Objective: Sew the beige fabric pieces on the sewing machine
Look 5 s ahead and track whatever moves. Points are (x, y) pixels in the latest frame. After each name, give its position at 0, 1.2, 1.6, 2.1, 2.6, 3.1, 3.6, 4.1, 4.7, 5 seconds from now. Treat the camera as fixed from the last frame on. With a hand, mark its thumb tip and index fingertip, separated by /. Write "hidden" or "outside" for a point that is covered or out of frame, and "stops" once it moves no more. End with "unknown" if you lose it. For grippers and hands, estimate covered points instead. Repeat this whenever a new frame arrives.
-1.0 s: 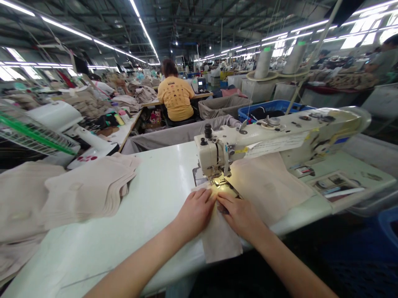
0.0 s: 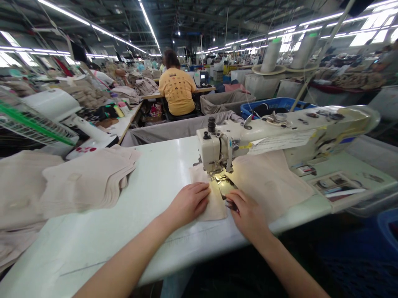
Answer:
beige fabric piece: (210, 191) (199, 195) (176, 130) hidden hidden hidden hidden hidden hidden hidden
beige fabric piece: (271, 180) (271, 180) (269, 176) (266, 176) (262, 181) (218, 211) (209, 212) (205, 207) (204, 214) (205, 216)
dark thread snips: (230, 204) (230, 205) (245, 201) (254, 195) (263, 195) (250, 225) (248, 230) (243, 207) (236, 214) (237, 215)
left hand: (207, 199)/(213, 193) (199, 221)/(205, 205) (193, 184)/(195, 175) (194, 185)/(196, 177) (199, 196)/(203, 191) (195, 236)/(209, 226) (180, 218)/(182, 230) (178, 208)/(181, 219) (169, 219)/(165, 207) (171, 221)/(178, 220)
right hand: (234, 205)/(224, 199) (230, 204)/(225, 202) (242, 200)/(238, 195) (248, 194)/(250, 197) (255, 194)/(252, 197) (232, 229)/(233, 223) (233, 252)/(225, 215) (228, 206)/(237, 205) (224, 213)/(225, 213) (224, 215)/(227, 215)

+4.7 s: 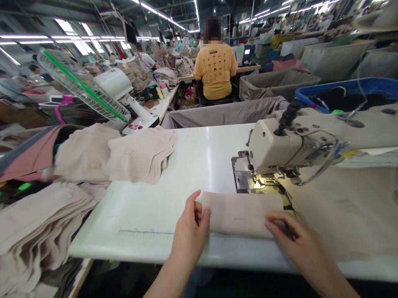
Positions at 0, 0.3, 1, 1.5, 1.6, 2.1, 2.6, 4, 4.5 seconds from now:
dark thread snips: (285, 228) (287, 230) (291, 232) (288, 227) (290, 225) (292, 223) (290, 221) (288, 220) (290, 223)
left hand: (205, 210)/(201, 195) (208, 213)/(214, 213) (207, 214)/(214, 211) (209, 209)/(214, 209) (210, 209)/(213, 208) (209, 212)/(210, 206) (208, 213)/(209, 207) (208, 213)/(209, 207) (205, 212)/(213, 212)
right hand: (269, 222)/(268, 221) (268, 224)/(269, 224) (269, 227)/(271, 225) (271, 218)/(270, 217) (272, 216)/(271, 219) (272, 215)/(269, 214) (272, 211)/(267, 213) (271, 211)/(266, 214) (271, 217)/(269, 218)

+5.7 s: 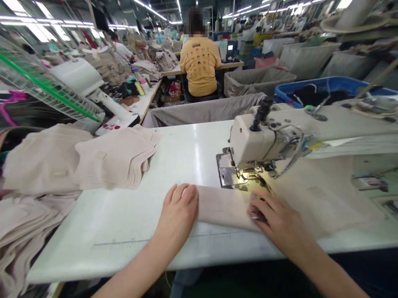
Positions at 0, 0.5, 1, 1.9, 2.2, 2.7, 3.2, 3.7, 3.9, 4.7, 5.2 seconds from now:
beige fabric piece: (224, 207) (230, 180) (230, 178) (229, 171) (229, 164) (224, 157) (224, 156) (200, 171) (207, 194) stops
dark thread snips: (257, 215) (247, 219) (246, 213) (246, 210) (243, 198) (244, 201) (243, 200) (245, 200) (247, 205) (247, 203) (249, 211)
left hand: (193, 200)/(199, 194) (232, 170)/(232, 160) (232, 168)/(234, 160) (239, 202)/(240, 201) (238, 190)/(240, 191) (235, 179)/(238, 178) (232, 179)/(238, 176) (233, 182)/(234, 179) (232, 194)/(238, 189) (234, 192)/(240, 185) (241, 210)/(245, 204)
right hand: (256, 210)/(252, 207) (244, 215)/(241, 206) (243, 211)/(242, 204) (246, 208)/(241, 200) (243, 197)/(238, 190) (243, 199)/(238, 188) (244, 199)/(238, 188) (245, 199)/(239, 191) (248, 204)/(240, 195) (248, 204)/(240, 197) (249, 208)/(241, 198)

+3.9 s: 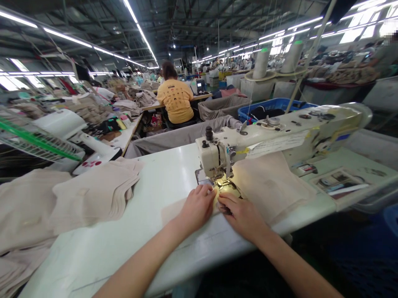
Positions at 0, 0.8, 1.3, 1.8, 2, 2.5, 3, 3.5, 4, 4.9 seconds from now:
beige fabric piece: (190, 208) (191, 207) (192, 208) (188, 192) (188, 189) (187, 189) (183, 200) (197, 210) stops
dark thread snips: (224, 209) (224, 208) (227, 214) (221, 197) (222, 199) (222, 204) (228, 201) (231, 205) (230, 203) (225, 210)
left hand: (211, 202)/(216, 198) (213, 200)/(217, 193) (218, 215)/(223, 209) (213, 194)/(217, 193) (212, 190)/(215, 189) (211, 192)/(217, 187) (204, 201)/(211, 194) (183, 199)/(178, 199) (182, 203)/(177, 203) (189, 210)/(174, 207)
right hand: (224, 208)/(217, 202) (225, 208)/(218, 204) (226, 212)/(219, 205) (221, 196)/(217, 192) (221, 198)/(218, 195) (222, 203)/(218, 197) (230, 201)/(225, 199) (236, 207)/(223, 199) (224, 207)/(221, 198) (221, 214)/(217, 191)

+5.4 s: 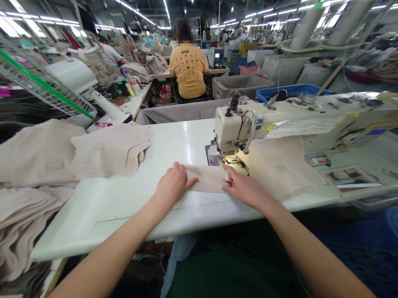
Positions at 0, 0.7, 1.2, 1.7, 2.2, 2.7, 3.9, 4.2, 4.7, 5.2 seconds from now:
beige fabric piece: (205, 178) (204, 179) (198, 174) (199, 172) (198, 170) (198, 170) (196, 154) stops
dark thread snips: (228, 182) (233, 195) (233, 192) (232, 188) (232, 186) (232, 186) (228, 177) stops
left hand: (195, 178)/(182, 174) (197, 176)/(187, 173) (227, 179)/(230, 171) (226, 175)/(228, 167) (226, 174)/(227, 166) (224, 176)/(227, 168) (220, 166)/(225, 162) (219, 166)/(224, 162) (218, 166)/(223, 161) (217, 166)/(221, 158)
right hand: (225, 186)/(222, 166) (234, 194)/(225, 193) (238, 192)/(225, 188) (236, 187)/(225, 185) (236, 187)/(224, 182) (237, 186)/(224, 181) (234, 178)/(222, 169) stops

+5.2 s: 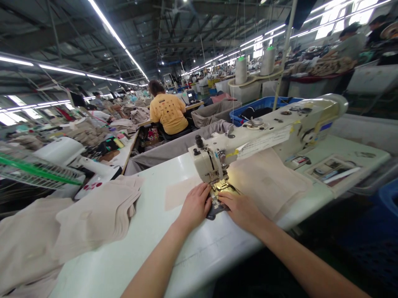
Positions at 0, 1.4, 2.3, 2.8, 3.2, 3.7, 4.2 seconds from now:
beige fabric piece: (187, 192) (224, 227) (213, 204) (213, 203) (212, 200) (202, 210) (186, 146)
dark thread snips: (223, 207) (227, 213) (234, 210) (234, 212) (234, 211) (234, 212) (255, 209)
left hand: (211, 198)/(213, 188) (215, 210)/(220, 201) (213, 208)/(218, 201) (215, 213)/(219, 203) (217, 216)/(218, 203) (210, 243)/(215, 231) (195, 190)/(196, 184)
right hand: (227, 206)/(216, 201) (227, 215)/(221, 208) (234, 210)/(227, 207) (235, 211)/(230, 211) (235, 211)/(230, 210) (236, 212)/(230, 210) (254, 210)/(244, 206)

